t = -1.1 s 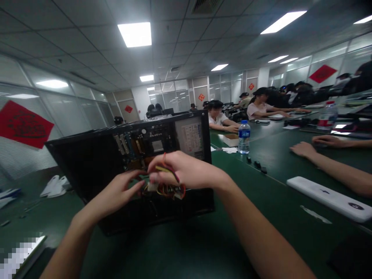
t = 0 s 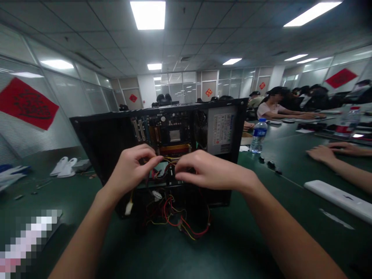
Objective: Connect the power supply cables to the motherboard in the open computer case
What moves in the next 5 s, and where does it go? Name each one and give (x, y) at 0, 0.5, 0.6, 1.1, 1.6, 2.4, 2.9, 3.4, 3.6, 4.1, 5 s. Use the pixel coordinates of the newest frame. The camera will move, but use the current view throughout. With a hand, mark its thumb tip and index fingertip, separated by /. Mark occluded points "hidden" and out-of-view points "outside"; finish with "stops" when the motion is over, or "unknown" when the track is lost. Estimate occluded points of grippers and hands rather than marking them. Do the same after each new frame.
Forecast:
black 24-pin connector with multicolored cable: hidden (172, 168) (170, 167) (162, 138) (164, 146) (158, 160) (154, 165) (156, 172) (157, 171) (154, 166) (173, 169)
bundle of red, yellow and black wires with small plugs: (173, 208) (178, 224) (176, 222) (177, 225) stops
left hand: (163, 159)/(157, 166) (170, 210)/(168, 208) (168, 207)/(167, 207) (154, 168)/(155, 142) (154, 163)/(153, 152) (157, 170)/(158, 142) (158, 178)/(157, 150) (165, 193)/(159, 159) (162, 191)/(162, 154) (156, 177)/(155, 151) (170, 167)/(172, 173)
right hand: (177, 178)/(175, 178) (157, 186)/(159, 180) (155, 183)/(159, 179) (157, 150)/(166, 162) (154, 158)/(160, 166) (148, 178)/(151, 173) (145, 180)/(145, 177) (150, 192)/(153, 188) (149, 188)/(156, 187) (162, 152)/(151, 145) (171, 162)/(171, 159)

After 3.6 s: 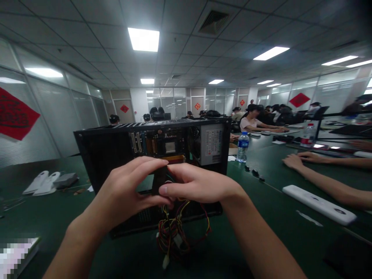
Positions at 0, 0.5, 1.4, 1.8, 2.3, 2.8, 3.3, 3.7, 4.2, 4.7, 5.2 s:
black 24-pin connector with multicolored cable: (162, 180) (157, 176) (170, 180) (167, 178) (169, 180) stops
left hand: (165, 199)/(165, 164) (159, 186)/(157, 162) (167, 178)/(169, 184) (164, 175)/(164, 184) (166, 182)/(164, 191) (166, 180)/(164, 187) stops
right hand: (157, 195)/(161, 195) (164, 163)/(154, 157) (167, 173)/(167, 170) (176, 168)/(174, 167) (177, 177)/(174, 175) stops

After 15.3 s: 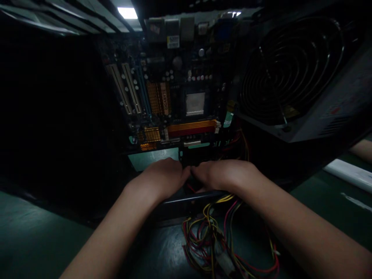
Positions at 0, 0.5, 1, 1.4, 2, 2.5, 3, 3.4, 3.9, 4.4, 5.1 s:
black 24-pin connector with multicolored cable: (192, 180) (192, 177) (194, 157) (219, 128) (208, 131) (200, 141) (196, 153) (205, 135) (205, 137) (215, 134) (201, 135)
left hand: (191, 169)/(179, 180) (191, 169)/(178, 176) (198, 135)/(194, 143) (196, 125)/(193, 153) (183, 134)/(195, 96) (192, 134)/(216, 118) (198, 140)/(221, 131) (166, 137)/(198, 126) (192, 153)/(205, 141) (184, 158)/(202, 151) (183, 138)/(197, 118)
right hand: (197, 197)/(194, 180) (198, 190)/(193, 185) (189, 149)/(195, 162) (228, 83)/(220, 107) (204, 106)/(194, 128) (206, 118)/(209, 159) (182, 135)/(193, 159) (217, 102)/(195, 133) (213, 106)/(196, 128) (224, 101)/(203, 127) (205, 115)/(197, 127)

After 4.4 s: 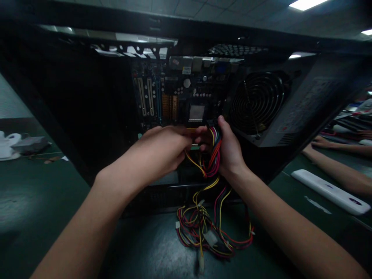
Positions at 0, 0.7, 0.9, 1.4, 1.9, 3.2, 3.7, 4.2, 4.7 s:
black 24-pin connector with multicolored cable: (212, 135) (202, 135) (202, 135) (201, 137) (200, 139) (199, 139) (200, 137) (195, 147) (190, 151)
left hand: (188, 150)/(201, 147) (188, 137)/(200, 123) (189, 138)/(199, 125) (192, 137)/(197, 129) (190, 139)/(195, 131) (190, 137)/(199, 130) (193, 139)/(195, 130) (190, 139)/(190, 135) (184, 142)/(186, 144)
right hand: (220, 113)/(203, 130) (206, 121)/(199, 129) (206, 121)/(198, 130) (202, 126)/(200, 138) (193, 133)/(195, 137) (209, 122)/(208, 146) (213, 120)/(204, 142) (207, 144)/(188, 140) (197, 146)/(189, 144)

